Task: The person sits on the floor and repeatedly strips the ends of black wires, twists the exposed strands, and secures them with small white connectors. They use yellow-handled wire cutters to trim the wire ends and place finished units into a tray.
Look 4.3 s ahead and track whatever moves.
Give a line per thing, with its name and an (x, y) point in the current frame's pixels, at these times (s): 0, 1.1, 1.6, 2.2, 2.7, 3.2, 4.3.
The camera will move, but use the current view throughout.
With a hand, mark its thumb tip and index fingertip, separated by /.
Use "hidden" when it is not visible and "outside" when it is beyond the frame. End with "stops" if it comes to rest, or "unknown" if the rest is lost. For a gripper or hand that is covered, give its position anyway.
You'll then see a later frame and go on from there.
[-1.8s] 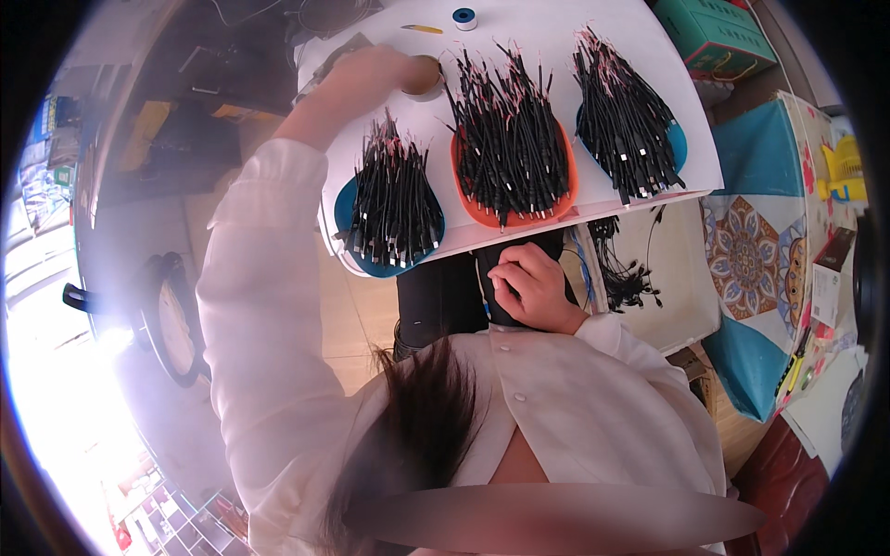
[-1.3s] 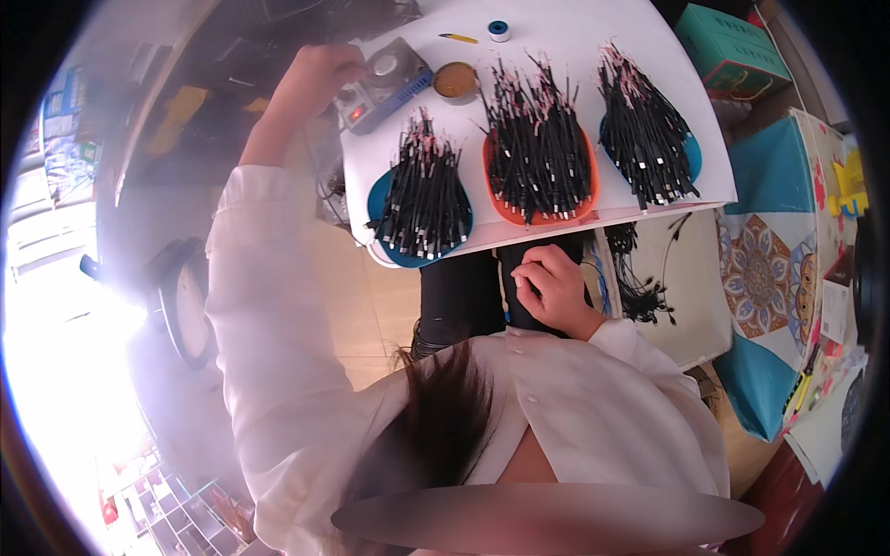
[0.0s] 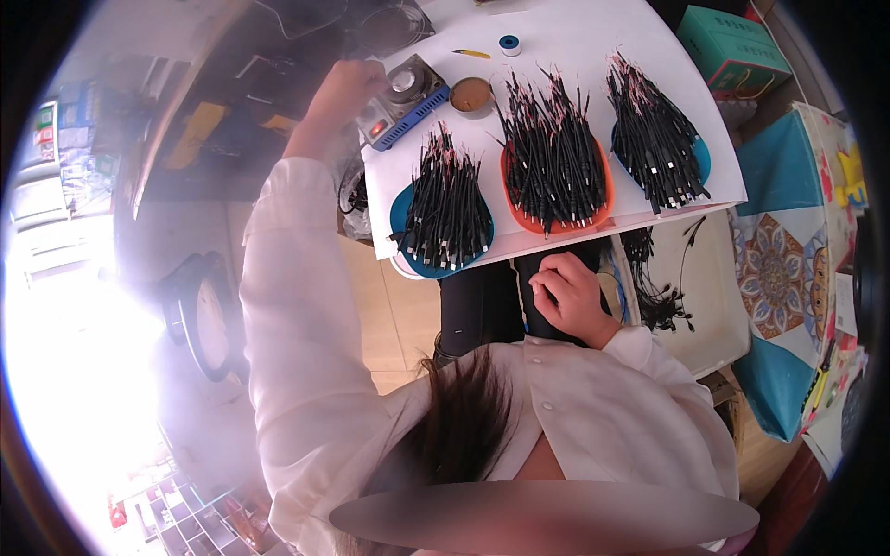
black multi-head cable assembly: hidden (666, 430) (731, 279) hidden hidden hidden hidden
left hand: (384, 85)/(379, 82) (618, 478)/(659, 381) (495, 342)/(503, 330) (483, 353)/(487, 337) (481, 385)/(490, 345) (474, 376)/(501, 348) (532, 389)/(559, 351)
right hand: (540, 287)/(542, 283) (630, 458)/(626, 423) (718, 293)/(716, 300) (594, 341)/(596, 331) (728, 498)/(749, 478) (690, 509)/(694, 491) (644, 309)/(643, 309)

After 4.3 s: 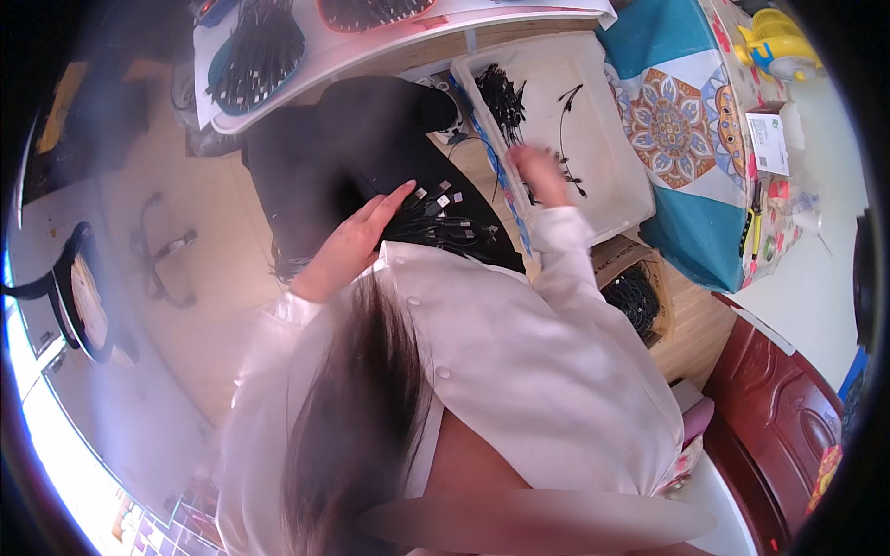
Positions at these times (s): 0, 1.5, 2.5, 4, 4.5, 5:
short black wires with stripped ends: hidden hidden (257, 9) (339, 21) (327, 40) (285, 52)
short black wire with connector: hidden hidden hidden outside outside (318, 48)
left hand: (394, 244)/(412, 182) (276, 230)/(279, 250) outside (346, 22)/(371, 20) (327, 45)/(347, 32) (267, 35)/(298, 16)
right hand: (520, 156)/(518, 159) (323, 143)/(327, 137) outside outside outside (341, 96)/(350, 90)

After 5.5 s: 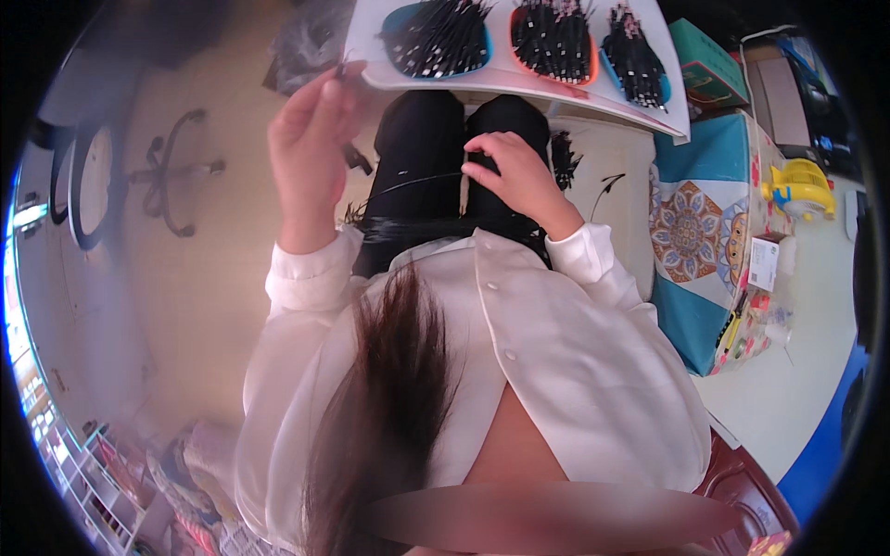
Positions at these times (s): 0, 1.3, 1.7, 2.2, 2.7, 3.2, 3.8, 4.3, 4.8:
short black wires with stripped ends: (341, 76) (425, 137) (457, 134) (469, 166) (468, 159) (459, 162) (471, 170) (470, 165) (462, 161)
short black wire with connector: (343, 79) (430, 141) (462, 138) (470, 167) (470, 166) (464, 167) (474, 175) (474, 169) (468, 165)
long black USB cable: (424, 178) (457, 144) (469, 146) (468, 175) (469, 183) stops
left hand: (336, 88)/(355, 76) (430, 144)/(446, 147) (448, 148)/(465, 166) (455, 165)/(473, 187) (457, 173)/(471, 185) (447, 173)/(463, 195) (458, 178)/(466, 176) stops
right hand: (469, 165)/(474, 152) (473, 134)/(479, 127) (486, 141)/(485, 133) (480, 175)/(484, 163) (487, 189)/(493, 177) (495, 173)/(481, 162) (496, 176)/(490, 162) (491, 186)/(486, 167) (496, 164)/(486, 151)

